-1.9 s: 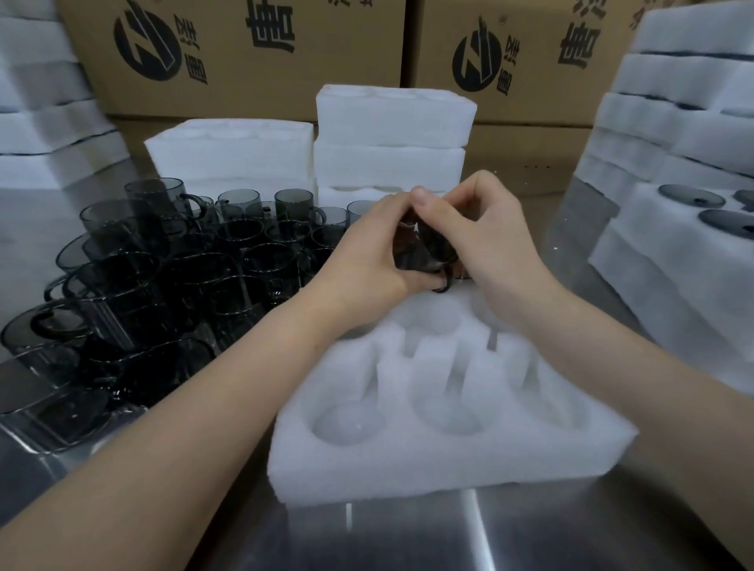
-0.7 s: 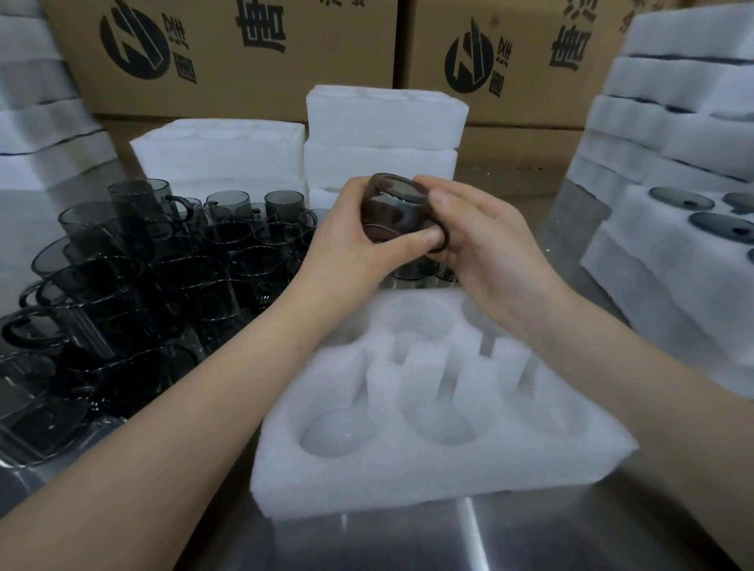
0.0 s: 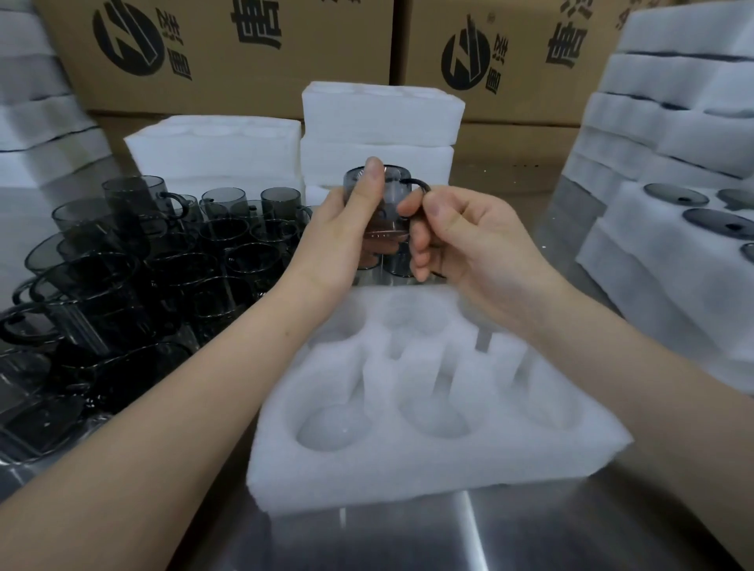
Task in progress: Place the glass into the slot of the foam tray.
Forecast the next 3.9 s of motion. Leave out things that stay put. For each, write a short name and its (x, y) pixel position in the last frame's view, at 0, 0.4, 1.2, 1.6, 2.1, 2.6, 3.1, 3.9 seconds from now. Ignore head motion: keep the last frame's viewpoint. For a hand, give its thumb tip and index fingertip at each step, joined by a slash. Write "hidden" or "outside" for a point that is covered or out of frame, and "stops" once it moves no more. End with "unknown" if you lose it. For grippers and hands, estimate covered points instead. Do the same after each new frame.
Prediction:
smoky gray glass mug: (379, 202) (387, 206) (402, 211) (399, 202) (402, 206) (401, 208) (410, 207) (412, 221)
left hand: (377, 156)/(414, 205) (394, 174)/(404, 195) (451, 213)/(406, 172) (431, 198)/(381, 171) (418, 199)/(385, 175) (383, 182)/(403, 177) (445, 229)/(432, 165) (427, 254)/(431, 181)
right hand: (419, 201)/(400, 217) (433, 180)/(426, 219) (436, 217)/(440, 215) (446, 207)/(425, 191) (454, 206)/(437, 194) (414, 195)/(413, 188) (422, 193)/(432, 192) (434, 186)/(433, 208)

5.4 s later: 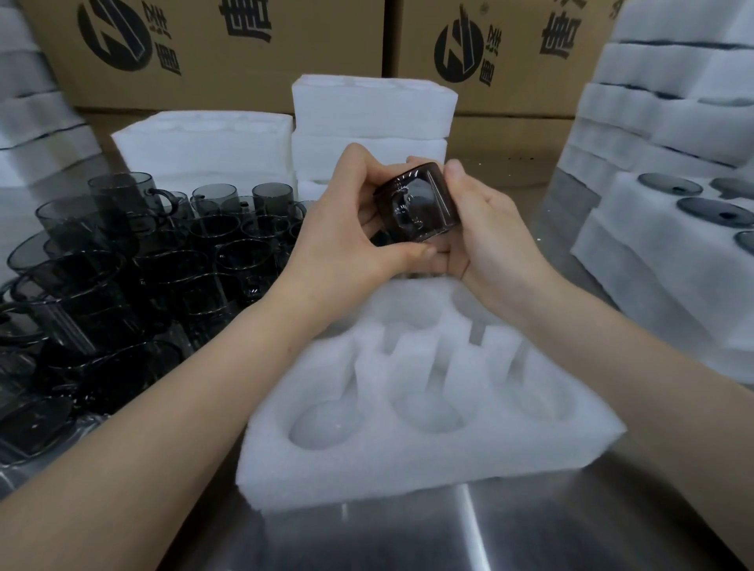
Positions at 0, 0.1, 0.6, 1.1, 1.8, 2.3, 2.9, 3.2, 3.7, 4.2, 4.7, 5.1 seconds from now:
smoky gray glass mug: (417, 204) (420, 202) (414, 211) (432, 222) (410, 219) (417, 224) (429, 223) (419, 218) (410, 225) (405, 204) (343, 265) (317, 285)
left hand: (431, 254)/(395, 190) (429, 255)/(397, 187) (441, 244)/(411, 148) (442, 274)/(447, 180) (442, 249)/(386, 140) (426, 263)/(424, 164) (417, 259)/(430, 134) (459, 270)/(399, 142) (446, 260)/(417, 169) (445, 244)/(403, 142) (296, 268)/(315, 263) (265, 298)/(296, 290)
right hand: (448, 163)/(404, 172) (449, 164)/(403, 183) (424, 171)/(393, 187) (440, 172)/(412, 194) (396, 226)/(387, 182) (410, 195)/(391, 207) (424, 172)/(397, 190) (424, 179)/(419, 147) (408, 198)/(394, 196) (417, 179)/(377, 189) (342, 291)/(317, 212) (317, 323)/(270, 255)

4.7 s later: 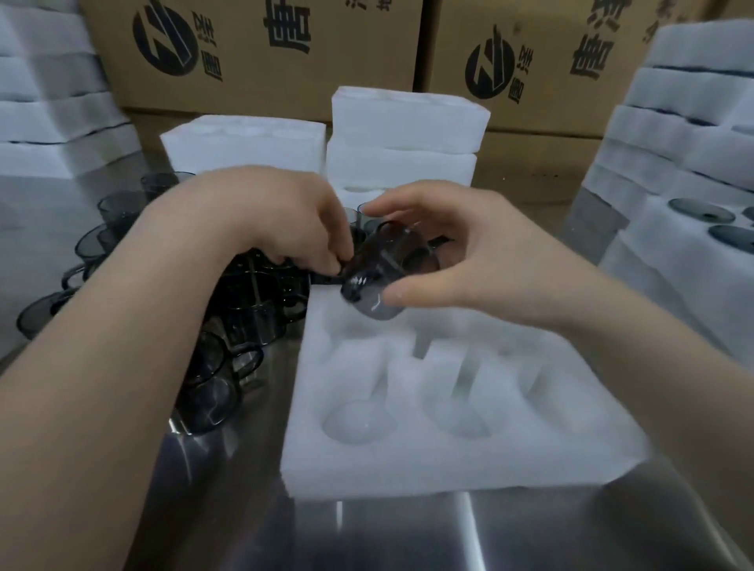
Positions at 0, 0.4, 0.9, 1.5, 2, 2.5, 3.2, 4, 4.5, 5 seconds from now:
smoky gray glass mug: (386, 271) (354, 287) (355, 300) (352, 315) (377, 316) stops
smoky gray glass mug: hidden hidden (471, 249) (471, 249) (474, 264) (420, 219) (443, 230) (445, 223) (433, 224) (441, 227)
left hand: (332, 271)/(350, 267) (300, 298)/(330, 292) (297, 295)/(331, 288) (306, 294)/(329, 288) (455, 269)/(462, 264) (465, 242)/(415, 191) (449, 275)/(445, 210) (470, 261)/(436, 201) (446, 260)/(439, 198) (439, 271)/(455, 202)
right hand: (382, 296)/(364, 220) (353, 324)/(313, 258) (346, 335)/(310, 267) (334, 374)/(321, 290) (493, 260)/(479, 261) (425, 222)/(430, 225) (454, 187)/(460, 216) (477, 173)/(438, 204) (441, 215)/(441, 194) (462, 201)/(449, 205)

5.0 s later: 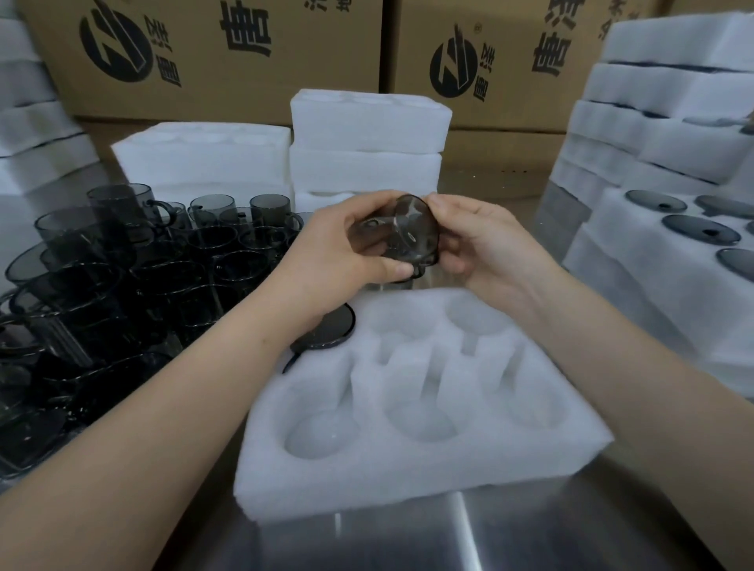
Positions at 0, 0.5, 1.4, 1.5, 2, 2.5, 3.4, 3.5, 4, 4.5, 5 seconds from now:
smoky gray glass mug: (397, 231) (393, 230) (378, 214) (373, 214) (371, 219) (378, 214) (400, 217) (407, 220) stops
left hand: (403, 274)/(415, 204) (404, 270)/(410, 216) (411, 234)/(386, 177) (402, 213)/(378, 178) (356, 160)/(404, 214) (406, 239)/(387, 182) (438, 243)/(413, 194) (437, 258)/(412, 200) (413, 258)/(408, 186) (405, 268)/(411, 180) (440, 256)/(421, 180)
right hand: (423, 203)/(410, 207) (397, 234)/(414, 213) (405, 218)/(401, 246) (408, 216)/(404, 241) (405, 208)/(380, 217) (410, 204)/(432, 257) (424, 189)/(387, 207) (432, 186)/(393, 201) (430, 179)/(386, 209) (436, 184)/(404, 208) (428, 182)/(385, 218)

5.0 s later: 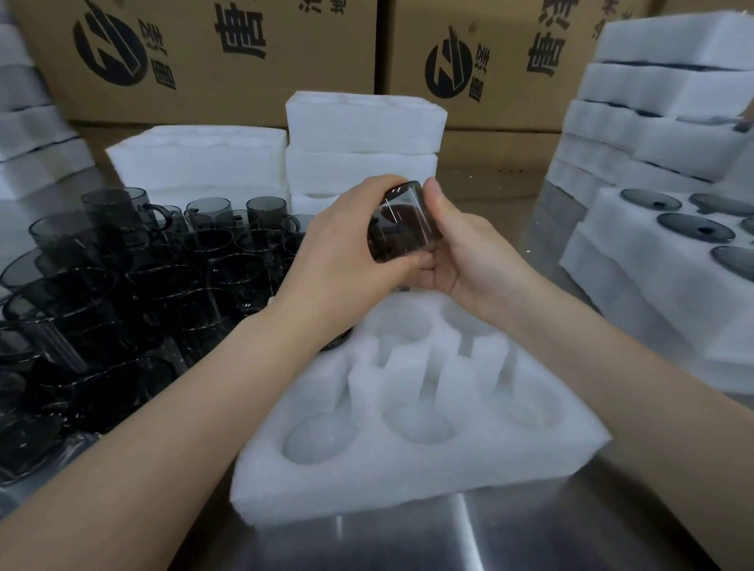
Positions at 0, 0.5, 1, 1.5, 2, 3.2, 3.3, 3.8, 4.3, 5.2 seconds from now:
smoky gray glass mug: (404, 221) (416, 221) (402, 228) (400, 225) (398, 223) (392, 246) (404, 248) (388, 308) (394, 326) (400, 319)
smoky gray glass mug: (388, 274) (388, 274) (388, 274) (388, 274) (388, 274) (388, 274) (388, 274) (388, 274) (388, 274) (365, 218)
left hand: (436, 257)/(416, 181) (408, 267)/(430, 176) (431, 260)/(409, 167) (425, 262)/(404, 193) (379, 197)/(388, 167) (370, 188)/(370, 181) (341, 177)/(359, 174) (349, 208)/(370, 203) (320, 205)/(344, 193) (399, 242)/(376, 197)
right hand: (423, 183)/(381, 220) (429, 174)/(366, 201) (413, 210)/(410, 201) (406, 199)/(377, 210) (411, 202)/(379, 185) (404, 203)/(409, 210) (405, 199)/(407, 211) (350, 298)/(366, 295) (334, 293)/(341, 310) (373, 220)/(377, 197)

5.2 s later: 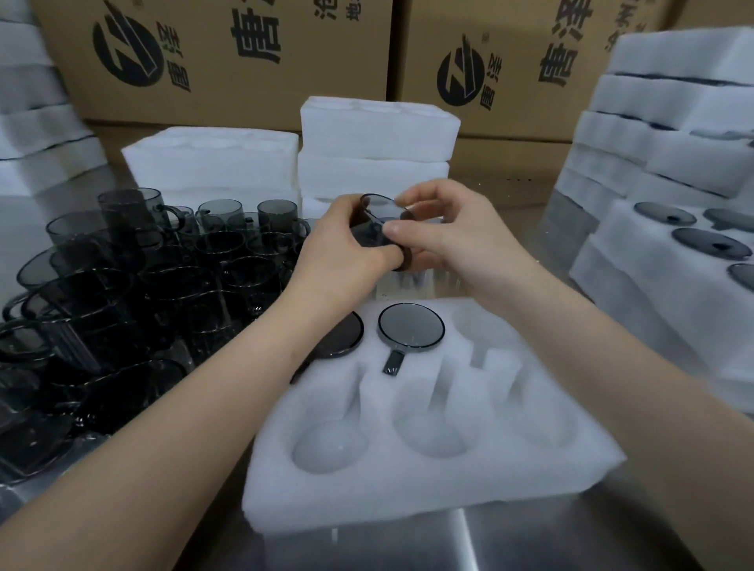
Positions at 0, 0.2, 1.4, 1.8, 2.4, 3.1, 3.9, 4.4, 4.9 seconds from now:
smoky gray glass mug: (379, 225) (387, 228) (394, 218) (361, 202) (370, 209) (376, 220) (384, 197) (401, 204) (416, 223)
left hand: (412, 249)/(390, 205) (402, 268)/(407, 206) (408, 257)/(406, 191) (406, 222)/(337, 176) (387, 186)/(373, 182) (402, 219)/(374, 189) (394, 211)/(362, 187) (409, 236)/(392, 177) (420, 254)/(421, 185)
right hand: (386, 228)/(391, 204) (386, 245)/(388, 206) (388, 233)/(402, 195) (391, 212)/(388, 238) (415, 200)/(400, 226) (416, 190)/(432, 246) (429, 188)/(405, 189) (414, 208)/(417, 191) (438, 176)/(459, 212)

